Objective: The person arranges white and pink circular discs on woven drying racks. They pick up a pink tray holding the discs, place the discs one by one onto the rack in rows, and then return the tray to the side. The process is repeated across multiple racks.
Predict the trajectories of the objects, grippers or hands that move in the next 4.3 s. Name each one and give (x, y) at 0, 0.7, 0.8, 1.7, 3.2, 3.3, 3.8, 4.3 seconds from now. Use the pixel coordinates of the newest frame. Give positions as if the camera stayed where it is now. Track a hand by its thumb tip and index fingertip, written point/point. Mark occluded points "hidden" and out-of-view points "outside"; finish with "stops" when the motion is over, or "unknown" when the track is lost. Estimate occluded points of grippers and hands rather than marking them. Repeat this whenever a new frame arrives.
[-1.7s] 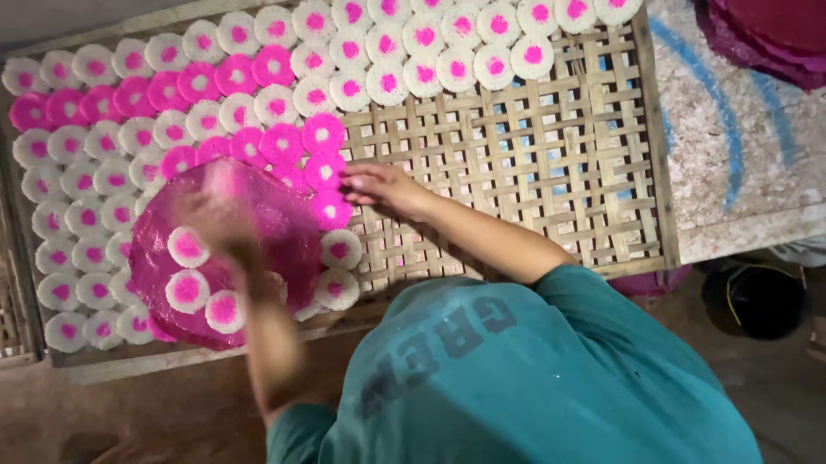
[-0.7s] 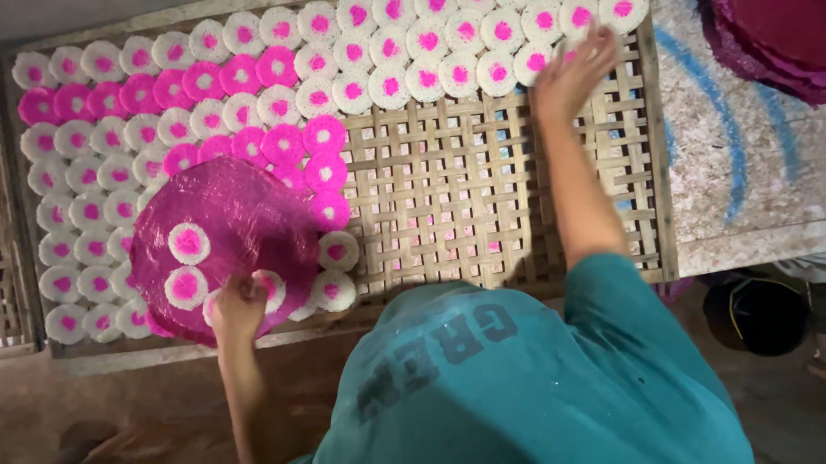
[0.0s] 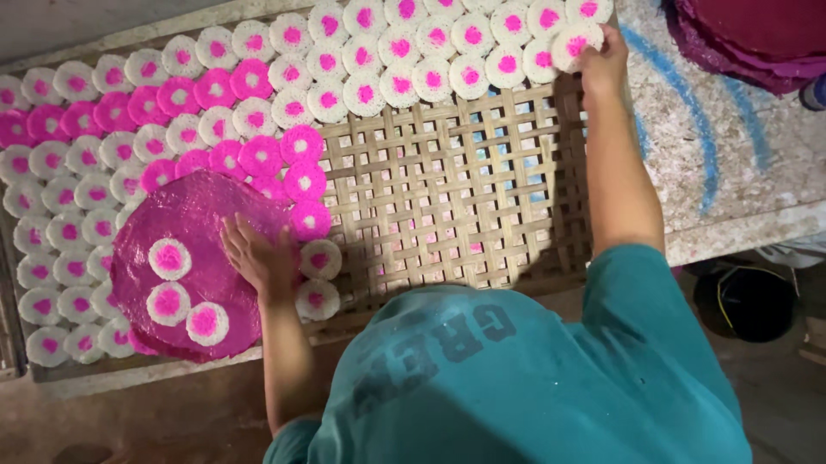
pink round mesh sheet: (204, 262) (204, 262) (204, 262) (204, 262) (246, 264) (248, 247) (249, 227) (238, 242)
white disc with pink center: (169, 258) (169, 258) (180, 251) (344, 134) (309, 160) stops
white disc with pink center: (168, 303) (168, 303) (168, 303) (190, 269) (347, 152) stops
white disc with pink center: (206, 322) (206, 322) (206, 322) (206, 322) (246, 292) (292, 264) (317, 237) (388, 169)
left hand: (286, 226)/(235, 212) (265, 255)/(260, 243) (223, 236)/(203, 233) (202, 253)/(173, 251) (259, 282)/(252, 283) (308, 271)/(295, 268) (336, 260)/(312, 237) (245, 294)/(184, 305)
right hand: (581, 52)/(589, 28) (476, 90)/(485, 65) (435, 119)/(438, 99) (370, 123)/(365, 100) (362, 173)/(365, 166) (338, 223)/(339, 237) (361, 211)/(351, 195) (388, 175)/(386, 157)

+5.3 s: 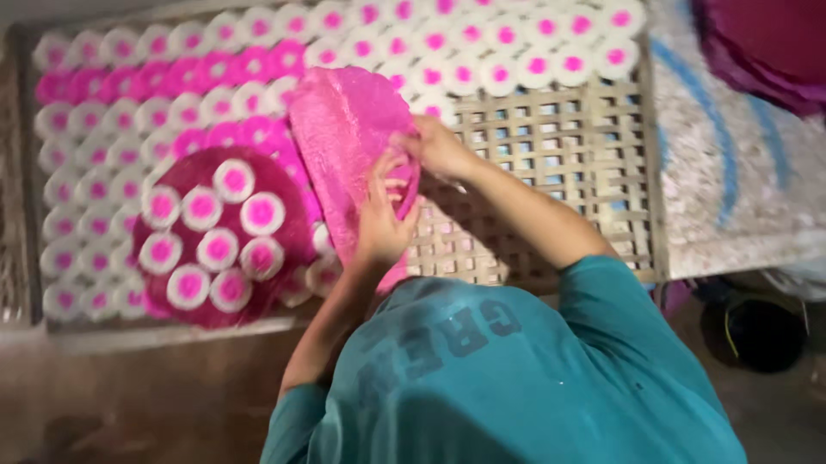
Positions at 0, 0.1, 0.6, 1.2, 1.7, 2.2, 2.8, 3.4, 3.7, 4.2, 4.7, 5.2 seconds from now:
pink round mesh sheet: (355, 161) (397, 128) (736, 29) hidden hidden hidden hidden hidden hidden hidden hidden hidden
white disc with pink center: (262, 213) (262, 213) (262, 213) (198, 257) (271, 235) (238, 238) (220, 237) stops
white disc with pink center: (234, 180) (234, 180) (234, 180) (234, 180) (234, 180) (183, 222) (269, 256) (180, 323) stops
white disc with pink center: (200, 208) (200, 208) (200, 208) (200, 208) (200, 208) (200, 208) (147, 235) (263, 284) (323, 277) (307, 259) stops
white disc with pink center: (262, 258) (262, 258) (262, 258) (262, 258) (262, 258) (262, 258) (262, 258) (262, 258) (195, 319) (266, 328) (318, 317) (321, 310)
left hand: (410, 198)/(377, 151) (412, 202)/(384, 159) (279, 253)/(248, 235) (220, 229)/(211, 225) (228, 220)/(207, 207) (197, 212)/(192, 210) (163, 226)/(127, 212) (263, 302)/(249, 276) (201, 302)/(183, 279) (281, 337)/(269, 321) (280, 341)/(271, 320) (313, 342)/(314, 329)
right hand: (409, 129)/(399, 118) (472, 80)/(465, 79) outside (498, 105)/(502, 87) (322, 198)/(317, 184) (312, 182)/(304, 176) (323, 230)/(321, 215) (305, 263)/(297, 260) (338, 274)/(335, 256) (314, 303)/(301, 310) (324, 314)/(315, 295) (341, 306)/(322, 293)

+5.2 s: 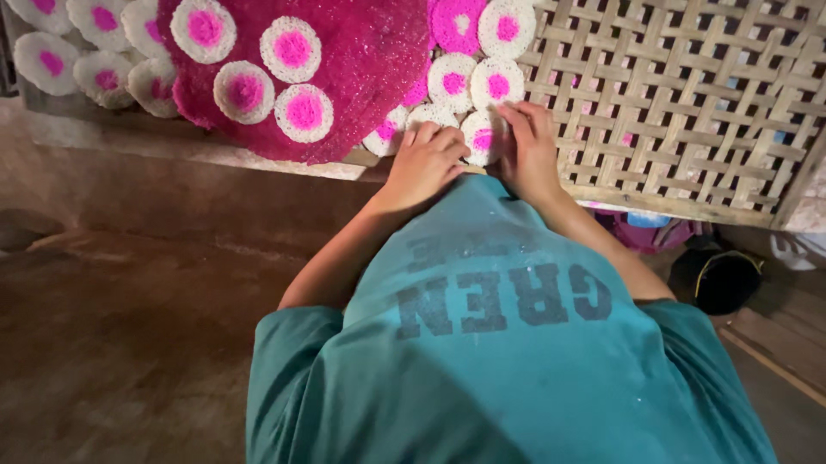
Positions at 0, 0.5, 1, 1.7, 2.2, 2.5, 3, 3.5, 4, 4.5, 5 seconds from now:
white disc with pink center: (481, 138) (472, 100) stops
white disc with pink center: (290, 49) (291, 34) outside outside stops
white disc with pink center: (204, 28) (204, 28) (204, 28) (204, 28) (199, 24) (198, 26) (431, 21) (532, 14) outside stops
white disc with pink center: (244, 92) (244, 92) (244, 92) (244, 92) (244, 92) (244, 92) (244, 92) (241, 80) (300, 62) (511, 79) (533, 52)
white disc with pink center: (303, 112) (303, 112) (303, 112) (303, 112) (303, 112) (303, 112) (303, 112) (303, 112) (300, 101) (297, 88) (293, 91)
left hand: (460, 172)/(468, 156) (286, 42)/(270, 29) outside outside (222, 39)/(185, 12) (196, 51)/(175, 45) (407, 46)/(400, 30) (244, 81)/(221, 52) (318, 73)/(317, 66) (308, 90)/(276, 45) (341, 98)/(333, 89)
right hand: (508, 139)/(500, 114) (476, 107)/(467, 92) outside (467, 6)/outside outside outside (467, 28)/(446, 30) (531, 14)/outside (439, 80)/(429, 65) (519, 79)/(527, 60) (478, 79)/(476, 61)

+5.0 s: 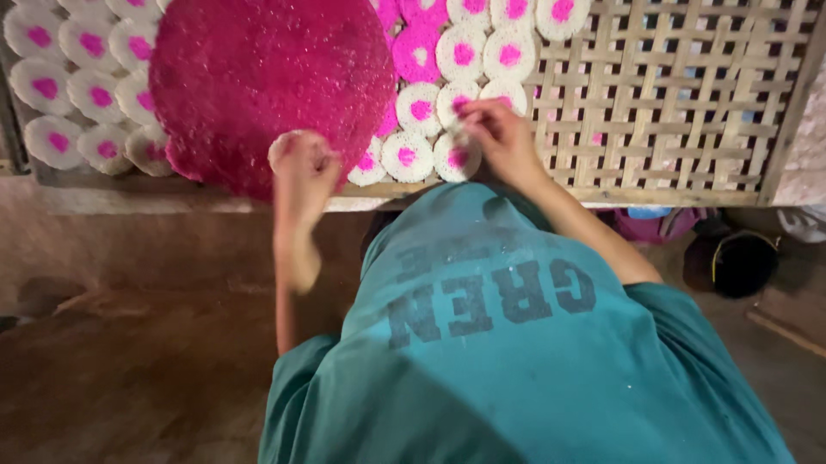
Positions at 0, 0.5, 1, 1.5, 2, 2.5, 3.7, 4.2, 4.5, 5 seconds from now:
dark red round mesh sheet: (271, 77) (271, 77) (271, 77) (271, 77) (334, 5) outside outside outside outside hidden
white disc with pink center: (294, 152) (317, 142) (502, 158) (506, 142) (513, 87) (513, 87) hidden hidden hidden hidden
left hand: (339, 154)/(331, 147) (321, 152)/(302, 139) (411, 149)/(386, 105) (381, 119)/(369, 98) (392, 41)/(387, 29) (660, 15)/outside (616, 6)/outside (564, 56)/(570, 27) (489, 136)/(480, 114) (326, 329)/(301, 319)
right hand: (465, 123)/(461, 107) (431, 163)/(425, 151) (509, 152)/(498, 134) (514, 129)/(523, 97) (519, 65)/(512, 41) outside outside outside outside (314, 188)/(311, 146)

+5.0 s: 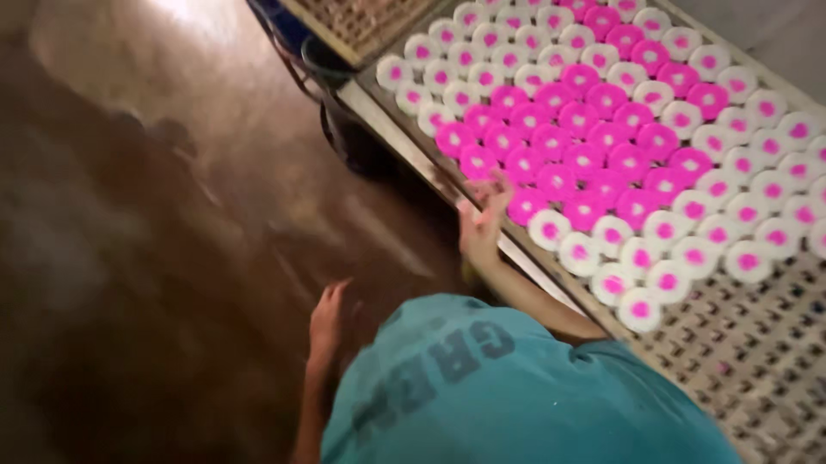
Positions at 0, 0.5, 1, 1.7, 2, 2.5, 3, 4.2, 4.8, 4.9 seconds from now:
translucent pink mesh sheet: hidden hidden outside outside outside outside outside (151, 162) (458, 363) (513, 353)
left hand: (355, 306)/(347, 281) (314, 308)/(300, 291) (232, 254)/(218, 242) (141, 116)/(136, 94) (138, 106)/(134, 84) (264, 23)/(272, 8) (343, 10)/(346, 0) (249, 63)/(268, 62) (519, 236)/(528, 235) (551, 226)/(555, 222)
right hand: (468, 201)/(496, 175) (403, 120)/(417, 98) (358, 24)/(356, 16) (393, 34)/(402, 28) (402, 24)/(400, 23) (318, 9)/outside (418, 85)/(448, 101) (258, 216)/(265, 208) outside outside/(539, 453)

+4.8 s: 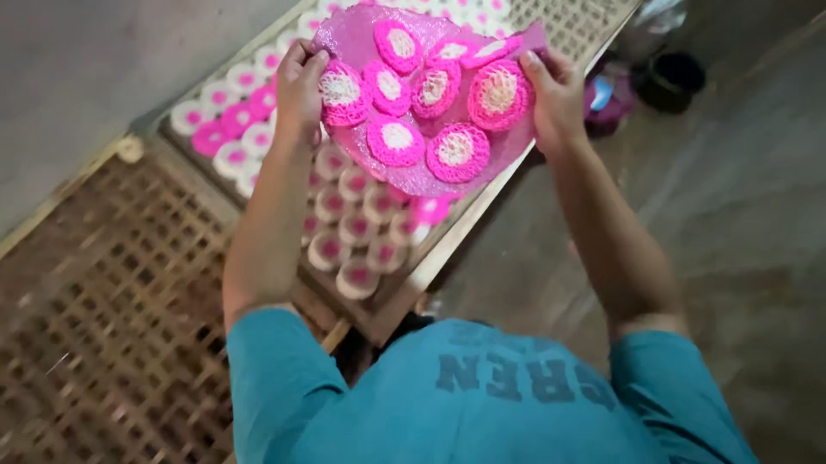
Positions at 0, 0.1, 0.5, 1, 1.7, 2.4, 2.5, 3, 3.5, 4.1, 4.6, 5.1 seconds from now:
translucent pink mesh sheet: (423, 101) (429, 75) (470, 41) stops
pink disc with white center: hidden hidden (474, 98) (497, 50) (536, 12) (549, 5) stops
pink disc with white center: hidden hidden (488, 21) (488, 21) (460, 51) (555, 58) (559, 48) (569, 34) stops
pink disc with white center: hidden hidden (426, 132) (426, 132) (434, 146) (443, 161) (445, 166) (548, 104) (575, 96) (569, 109) stops
pink disc with white center: hidden hidden (431, 129) (431, 129) (431, 129) (431, 129) (431, 129) (431, 129) (431, 129) (443, 138) outside outside
pink disc with white center: hidden hidden (458, 0) (458, 0) (458, 0) hidden hidden hidden hidden hidden (422, 45) (486, 1)
left hand: (323, 49)/(326, 48) (326, 40)/(326, 43) (444, 79)/(442, 69) (483, 43)/(477, 33) (446, 57)/(423, 57) (464, 131)/(443, 118) (458, 137)/(442, 131) (581, 75)/(562, 73) (456, 132)/(435, 125) (435, 139)/(420, 138) (431, 55)/(406, 42) (494, 14)/(474, 8)
right hand: (530, 50)/(521, 50) (529, 57)/(517, 69) (582, 159)/(573, 156) (600, 66)/(587, 67) (531, 21)/outside (561, 59)/(547, 50) (561, 50)/(553, 32) (575, 54)/(567, 69) (597, 65)/(585, 41) (565, 62)/(555, 54) outside outside/(492, 9)

